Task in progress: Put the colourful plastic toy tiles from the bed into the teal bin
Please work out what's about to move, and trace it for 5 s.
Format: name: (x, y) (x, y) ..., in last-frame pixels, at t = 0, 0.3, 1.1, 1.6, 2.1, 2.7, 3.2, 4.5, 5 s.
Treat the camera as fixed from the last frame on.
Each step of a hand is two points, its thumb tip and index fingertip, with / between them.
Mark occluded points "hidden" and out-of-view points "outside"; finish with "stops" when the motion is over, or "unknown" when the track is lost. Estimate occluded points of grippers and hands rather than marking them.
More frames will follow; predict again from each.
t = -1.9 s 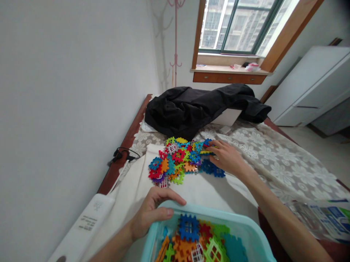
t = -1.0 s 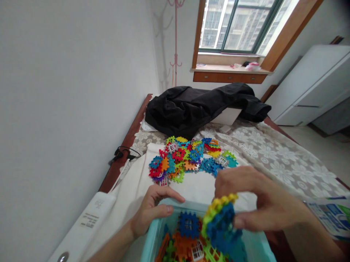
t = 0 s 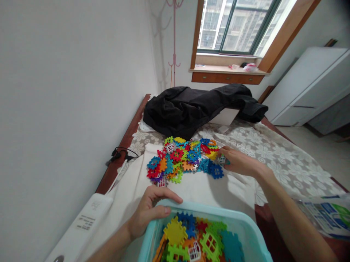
bunch of teal, green and white window tiles: (221, 159) (224, 159) (224, 159) (224, 161) (225, 161) (225, 164) (222, 166) (206, 251) (206, 251)
right hand: (227, 165)/(217, 158) (228, 168)/(219, 154) (228, 162)/(223, 158) (229, 160)/(221, 155) (233, 165)/(216, 156) (234, 168)/(218, 157) (228, 170)/(219, 162) (217, 183)/(220, 175) (214, 174)/(212, 169)

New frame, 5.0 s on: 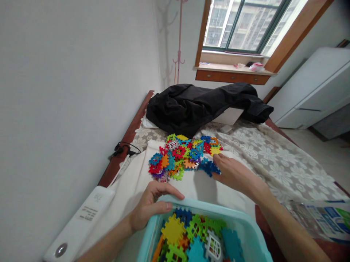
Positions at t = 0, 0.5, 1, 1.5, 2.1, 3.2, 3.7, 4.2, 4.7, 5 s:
bunch of blue tiles: (209, 167) (207, 165) (207, 162) (197, 157) (198, 161) (198, 164) (197, 240) stops
bunch of red, purple, orange and green tiles: hidden hidden hidden hidden hidden hidden (187, 167) (189, 167) (195, 168) (200, 167)
right hand: (215, 172)/(214, 167) (211, 168)/(209, 163) (209, 168)/(207, 164) (201, 164)/(197, 160) (201, 167)/(199, 163) (199, 169)/(200, 164) outside/(205, 233) (185, 175)/(182, 159) (197, 173)/(191, 163) (202, 171)/(196, 162)

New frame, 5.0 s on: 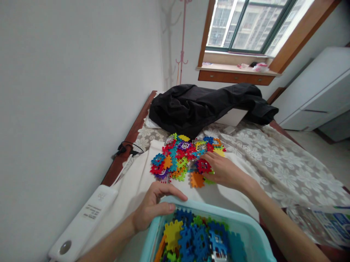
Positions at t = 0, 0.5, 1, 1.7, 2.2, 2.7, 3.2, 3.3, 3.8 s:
bunch of red, purple, orange and green tiles: (203, 168) (198, 179) (198, 179) (200, 179) (201, 183) (201, 176) (215, 180) (214, 183) (191, 187)
right hand: (205, 172)/(199, 162) (198, 187)/(193, 174) (200, 186)/(193, 171) (203, 184)/(199, 175) (200, 190)/(198, 179) (203, 181)/(195, 170) (216, 184)/(206, 176) (219, 189)/(207, 179) (196, 195)/(184, 183)

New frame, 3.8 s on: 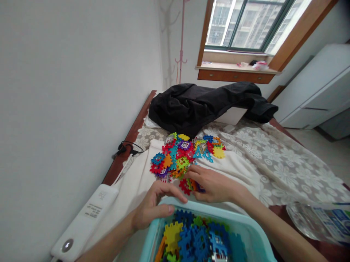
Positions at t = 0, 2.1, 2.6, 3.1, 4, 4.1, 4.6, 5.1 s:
teal plastic bin: (207, 236) (181, 235) (200, 234) (184, 232) (203, 233) stops
bunch of red, purple, orange and green tiles: (191, 186) (199, 254) (192, 244) hidden hidden hidden hidden hidden
purple tile with white window: (185, 145) (185, 145) (185, 145) (185, 145) (185, 149) (188, 149) (207, 180) hidden
left hand: (175, 213)/(183, 199) (176, 210)/(182, 196) (173, 206)/(178, 194) (173, 206)/(179, 195) (173, 208)/(180, 196) stops
right hand: (196, 193)/(185, 182) outside unknown

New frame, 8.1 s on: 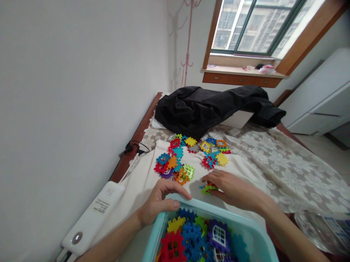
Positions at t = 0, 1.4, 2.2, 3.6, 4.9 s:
bunch of lime green and red tiles: (209, 187) (192, 176) (226, 182) hidden hidden
bunch of red and light blue tiles: (209, 161) (209, 161) (209, 161) (197, 175) (204, 177)
right hand: (213, 189)/(205, 186) (196, 181)/(182, 164) (231, 191)/(210, 168) (199, 175)/(194, 172) (204, 179)/(200, 174)

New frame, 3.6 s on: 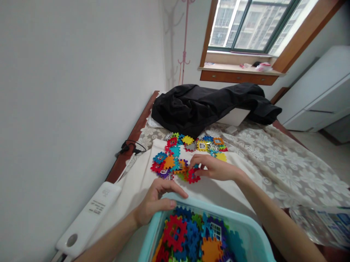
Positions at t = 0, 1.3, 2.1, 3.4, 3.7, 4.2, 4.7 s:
bunch of red and light blue tiles: (194, 174) (201, 176) (199, 241) hidden hidden hidden hidden
bunch of purple, orange and teal tiles: (170, 166) (170, 166) (169, 168) (193, 155) (206, 173) (193, 248) hidden
left hand: (176, 207)/(183, 195) (177, 206)/(183, 195) (177, 208)/(184, 196) (176, 208)/(185, 196) (176, 209)/(186, 198) (177, 209)/(184, 196) (185, 223)/(203, 212)
right hand: (196, 174)/(190, 172) (201, 178)/(196, 173) (177, 175)/(166, 161) (188, 155)/(190, 154) (205, 180)/(195, 170) (180, 174)/(177, 157) (188, 163)/(180, 158)

